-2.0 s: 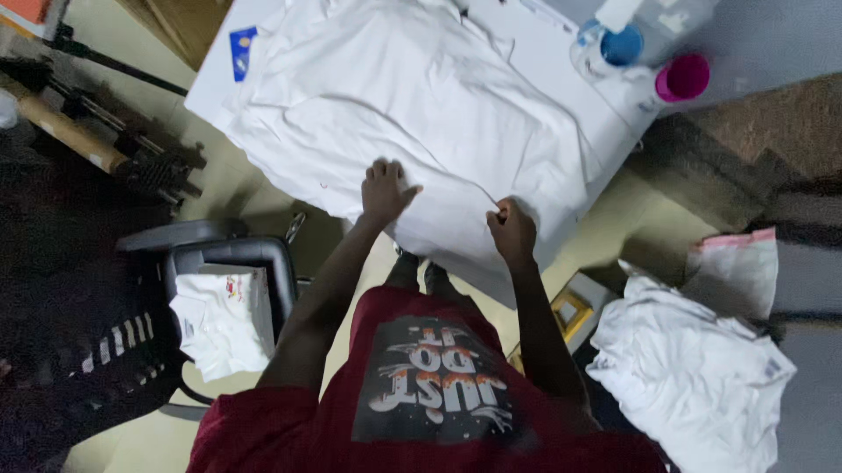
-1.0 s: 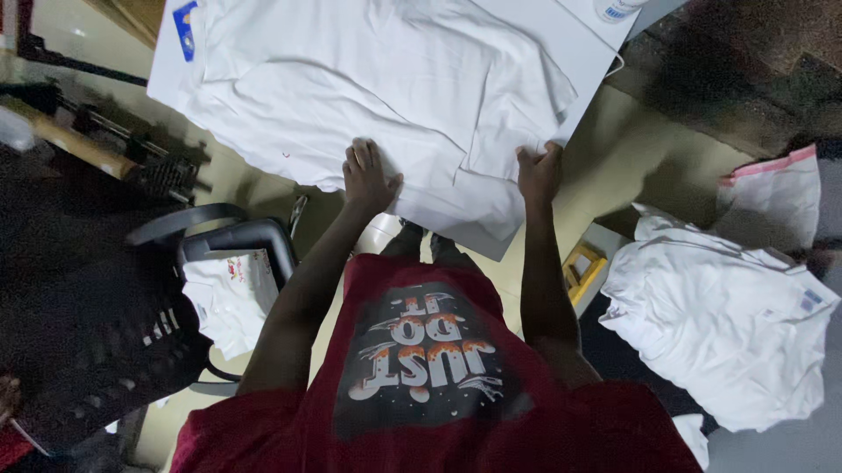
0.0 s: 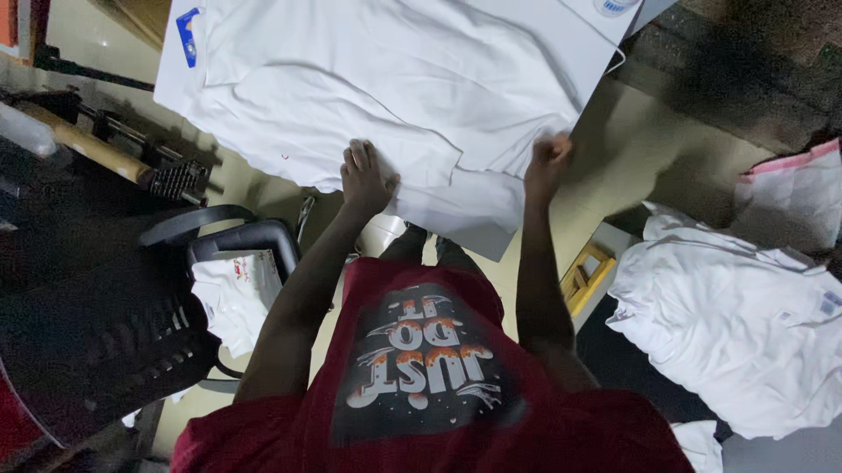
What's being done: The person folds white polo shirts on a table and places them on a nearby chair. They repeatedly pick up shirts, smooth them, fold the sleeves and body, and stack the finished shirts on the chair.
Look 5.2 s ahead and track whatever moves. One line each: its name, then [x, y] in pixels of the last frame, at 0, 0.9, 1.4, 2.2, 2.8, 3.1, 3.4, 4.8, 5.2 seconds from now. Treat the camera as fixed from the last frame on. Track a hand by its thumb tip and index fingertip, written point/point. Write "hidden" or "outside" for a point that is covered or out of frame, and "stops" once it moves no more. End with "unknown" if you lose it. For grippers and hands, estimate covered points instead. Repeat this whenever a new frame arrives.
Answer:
white polo shirt with blue hang tag: [379, 99] [373, 86] [366, 97] [365, 76] [381, 71] [366, 58] [354, 69] [347, 128] [355, 121]
left hand: [399, 180]/[366, 143] [455, 205]/[461, 195] [447, 198]/[442, 196] [310, 73]/[301, 58] outside outside outside [207, 127]/[199, 122] [234, 115]/[232, 109]
right hand: [544, 138]/[552, 140] [490, 160]/[499, 165] [468, 142]/[474, 140] [500, 48]/[500, 32] [509, 45]/[520, 43] [502, 62]/[520, 63] [478, 88]/[497, 80] [499, 152]/[501, 145] [509, 135]/[506, 127]

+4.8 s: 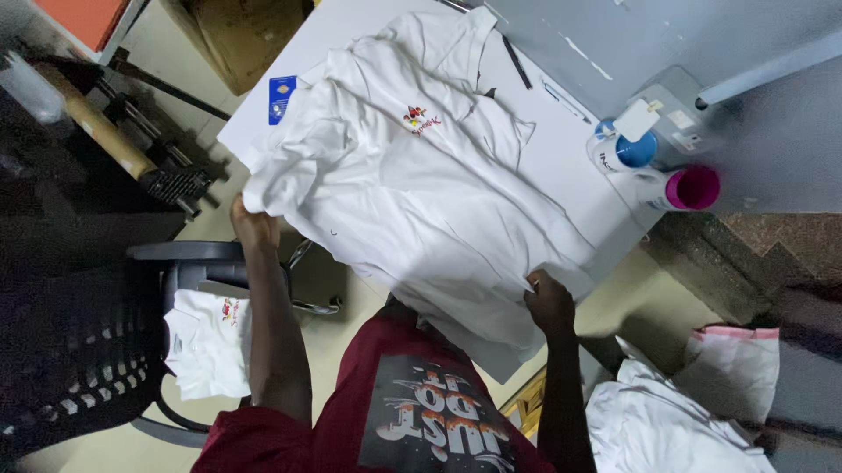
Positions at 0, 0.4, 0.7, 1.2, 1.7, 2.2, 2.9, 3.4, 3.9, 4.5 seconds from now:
white polo shirt with blue hang tag: [401, 230] [408, 224] [410, 216] [411, 206] [412, 207] [422, 214] [416, 218] [393, 214] [392, 208] [392, 202]
left hand: [269, 188]/[263, 182] [294, 180]/[295, 175] [337, 114]/[323, 105] [320, 71]/[324, 72] [303, 112]/[281, 88] [314, 192]/[280, 182] [295, 214]/[289, 200] [328, 206]/[326, 195] [330, 156]/[340, 134] [322, 119]/[322, 115]
right hand: [529, 292]/[531, 284] [541, 280]/[540, 271] [532, 279]/[531, 271] [561, 298]/[571, 286] [552, 268]/[563, 266] [563, 247]/[573, 262] [349, 228]/[363, 211] [332, 218]/[336, 201] [376, 199]/[371, 201] [479, 251]/[489, 255]

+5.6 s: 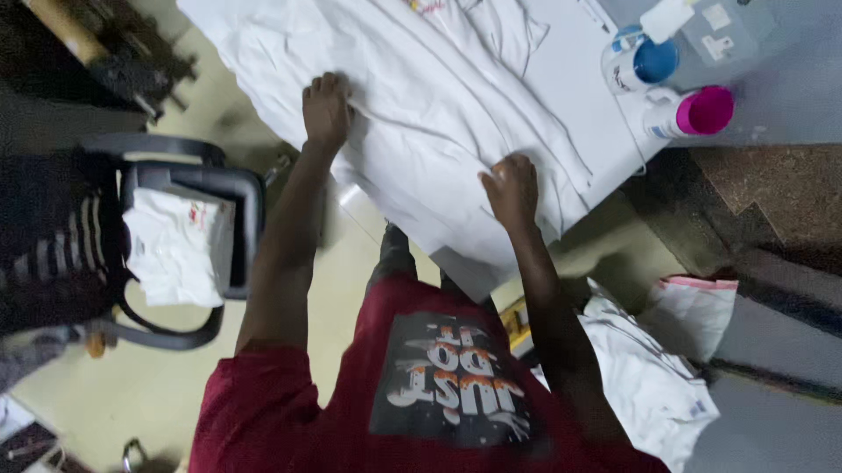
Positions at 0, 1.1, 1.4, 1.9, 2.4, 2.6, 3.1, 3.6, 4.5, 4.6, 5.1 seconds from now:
white polo shirt with blue hang tag: [408, 118] [423, 141] [428, 143] [432, 145] [418, 139] [387, 106] [366, 103] [366, 103] [389, 121] [393, 119] [405, 125]
left hand: [352, 98]/[348, 94] [427, 227]/[421, 232] [457, 236]/[443, 242] [489, 244]/[478, 253] [438, 205]/[442, 202] [361, 160]/[377, 154] [352, 153]/[329, 139] [381, 181]/[358, 169] [413, 206]/[405, 207] [419, 210]/[412, 213] [416, 202]/[401, 204]
right hand: [481, 176]/[494, 173] [509, 174]/[529, 150] [514, 176]/[539, 165] [533, 204]/[537, 194] [494, 148]/[490, 138] [460, 69]/[440, 81] [444, 119]/[443, 111] [468, 105]/[480, 83] [466, 131]/[474, 120] [472, 131]/[477, 123] [488, 137]/[504, 129]

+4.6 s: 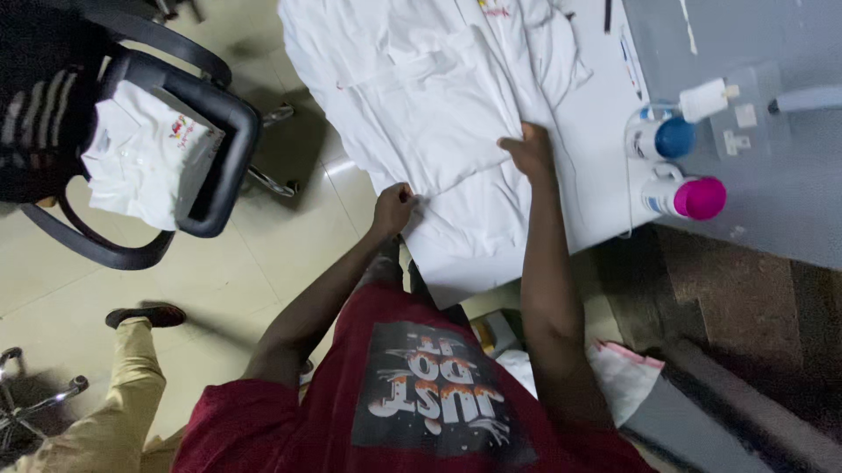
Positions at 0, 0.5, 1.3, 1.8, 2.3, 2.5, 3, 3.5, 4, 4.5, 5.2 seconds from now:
white polo shirt with blue hang tag: [428, 105] [437, 115] [416, 68] outside outside outside outside [388, 47] [398, 99] [357, 150] [260, 119]
left hand: [419, 203]/[411, 204] [420, 194]/[404, 191] [465, 113]/[480, 81] [392, 32]/[413, 31] [292, 10]/[321, 23] [286, 28]/[304, 35] outside/[386, 2] [351, 47]/[372, 50] [321, 100]/[338, 100] [287, 169]/[296, 159] [203, 142]/[191, 119]
right hand: [497, 145]/[503, 140] [509, 156]/[525, 155] [461, 128]/[484, 117] outside [418, 62]/[428, 80] [408, 33]/[423, 49] [356, 49]/[390, 12] [443, 105]/[446, 103] [455, 111]/[469, 94] [384, 140]/[395, 113] [274, 98]/[279, 76]

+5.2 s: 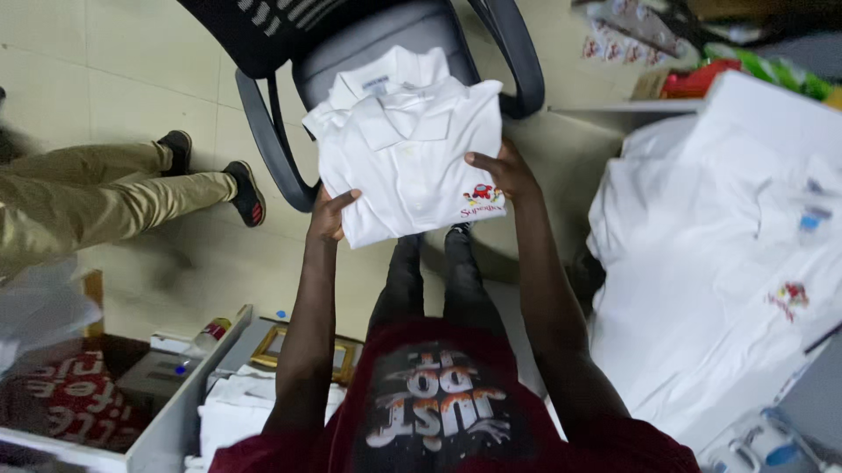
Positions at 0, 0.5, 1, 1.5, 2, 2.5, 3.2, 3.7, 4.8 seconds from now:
white polo shirt with blue hang tag: [412, 164] [383, 133] [384, 119] [279, 174] stops
white polo shirt with light blue sticker: [717, 309] [717, 309] [717, 309] [717, 309] [717, 309] [717, 309] [611, 181] [586, 167] [580, 251]
left hand: [363, 190]/[348, 161] [346, 152]/[318, 143] [397, 167]/[386, 141] [451, 215]/[456, 205] [494, 187]/[499, 172] [524, 95]/[529, 55] [556, 51]/[552, 52] [589, 187]/[580, 185] [552, 234]/[570, 214]
right hand: [460, 159]/[463, 133] [436, 119]/[448, 96] [419, 156]/[424, 137] [463, 203]/[462, 196] [521, 176]/[527, 168] [554, 161]/[557, 165] [571, 121]/[573, 127] [597, 157]/[619, 142] [763, 300]/[753, 304]

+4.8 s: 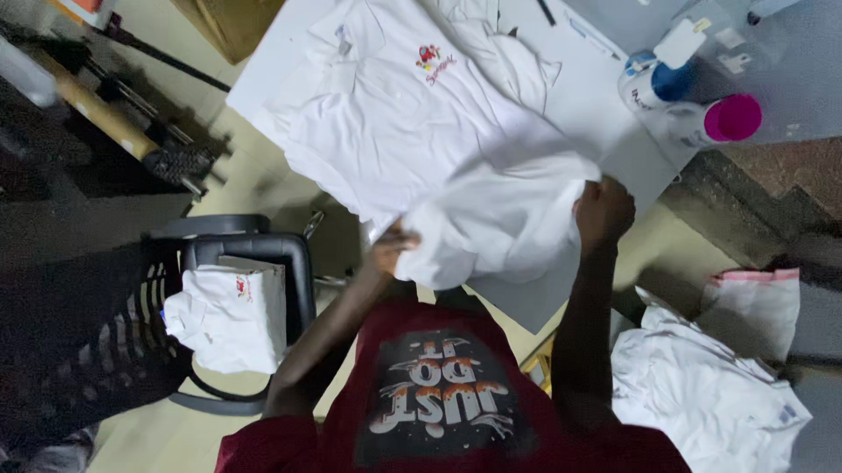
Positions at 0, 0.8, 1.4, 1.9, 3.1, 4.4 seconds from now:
white polo shirt with light blue sticker: [493, 221] [400, 192] [414, 184] [402, 199] [451, 166] [389, 122]
left hand: [412, 243]/[419, 218] [315, 155]/[289, 154] [367, 134]/[340, 141] [280, 114]/[291, 106] [342, 189]/[329, 193] [291, 126]/[291, 125]
right hand: [590, 191]/[586, 198] [439, 186]/[454, 156] [455, 267]/[462, 254] [476, 291]/[479, 262] [577, 224]/[584, 213] [461, 21]/[475, 7]

